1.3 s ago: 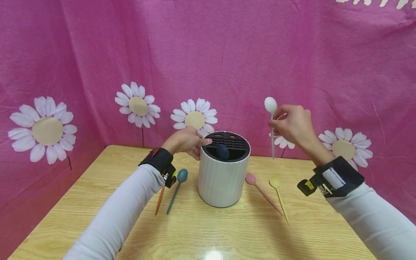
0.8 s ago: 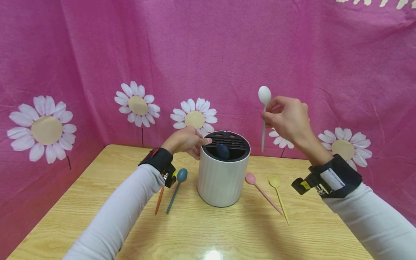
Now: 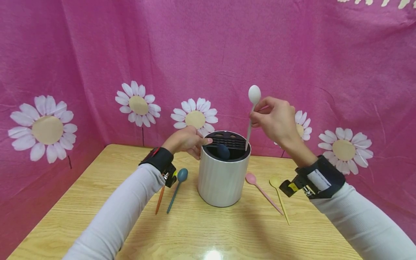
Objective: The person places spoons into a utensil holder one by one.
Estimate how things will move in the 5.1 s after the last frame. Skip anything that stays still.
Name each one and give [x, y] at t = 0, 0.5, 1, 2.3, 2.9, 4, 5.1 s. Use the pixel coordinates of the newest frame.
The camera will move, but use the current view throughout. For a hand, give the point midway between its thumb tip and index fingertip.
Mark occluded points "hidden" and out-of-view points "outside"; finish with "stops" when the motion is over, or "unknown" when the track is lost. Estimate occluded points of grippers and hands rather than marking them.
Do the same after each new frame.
white plastic spoon: [251, 115] [244, 126] [236, 134] [229, 137] [225, 139] [218, 144] [218, 144]
right hand: [252, 114] [246, 124] [237, 135] [232, 147] [231, 149] [231, 149] [246, 137]

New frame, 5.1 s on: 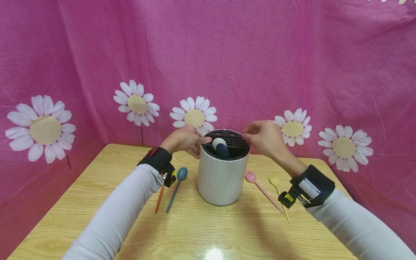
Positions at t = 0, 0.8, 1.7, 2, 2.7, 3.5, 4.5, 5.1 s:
right hand: [245, 135] [261, 147] [260, 167] [259, 175] [260, 183] stops

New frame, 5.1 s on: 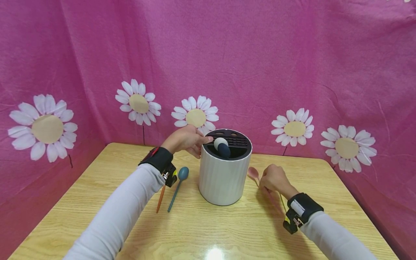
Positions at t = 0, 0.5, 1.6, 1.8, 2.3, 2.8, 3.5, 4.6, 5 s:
pink plastic spoon: [263, 188] [263, 183] [268, 172] [269, 169] [269, 156] [269, 142] [263, 122] [243, 120] [238, 128]
right hand: [264, 182] [264, 179] [266, 168] [267, 164] [268, 154] [267, 139] [260, 120] [244, 117] [239, 126]

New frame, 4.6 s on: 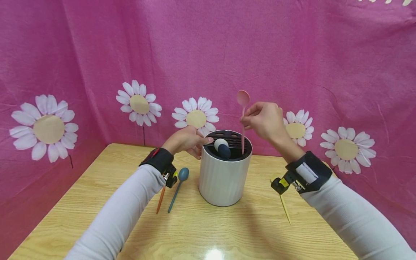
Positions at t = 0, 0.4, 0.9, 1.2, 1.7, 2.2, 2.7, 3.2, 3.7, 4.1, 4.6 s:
pink plastic spoon: [243, 121] [239, 129] [233, 133] [233, 134] [231, 136] [231, 136] [225, 141] [220, 143] stops
right hand: [244, 118] [240, 127] [234, 134] [234, 138] [232, 141] [233, 144] stops

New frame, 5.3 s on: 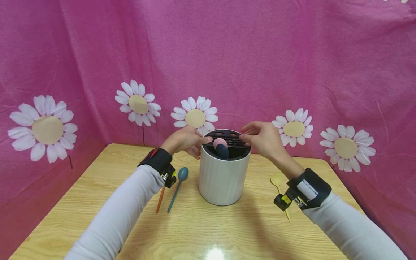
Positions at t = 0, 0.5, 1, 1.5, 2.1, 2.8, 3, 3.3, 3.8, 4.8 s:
yellow plastic spoon: [280, 195] [280, 195] [280, 195] [280, 195] [280, 195] [283, 198] [283, 198] [283, 197] [284, 194] [283, 183]
right hand: [243, 135] [260, 144] [272, 163] [277, 182] [278, 188] [280, 188] [279, 188] [280, 187] [283, 182] [280, 172]

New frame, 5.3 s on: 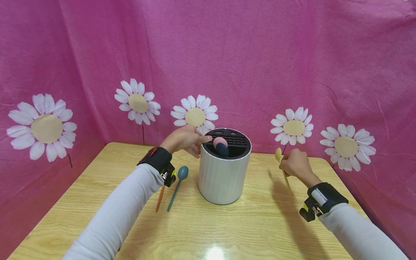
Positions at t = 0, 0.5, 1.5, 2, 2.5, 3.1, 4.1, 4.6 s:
yellow plastic spoon: [284, 173] [281, 163] [275, 143] [260, 128] [248, 118] [237, 121] [231, 134] [231, 138]
right hand: [281, 164] [278, 155] [272, 134] [258, 121] [247, 111] [237, 114] [232, 136] [233, 144]

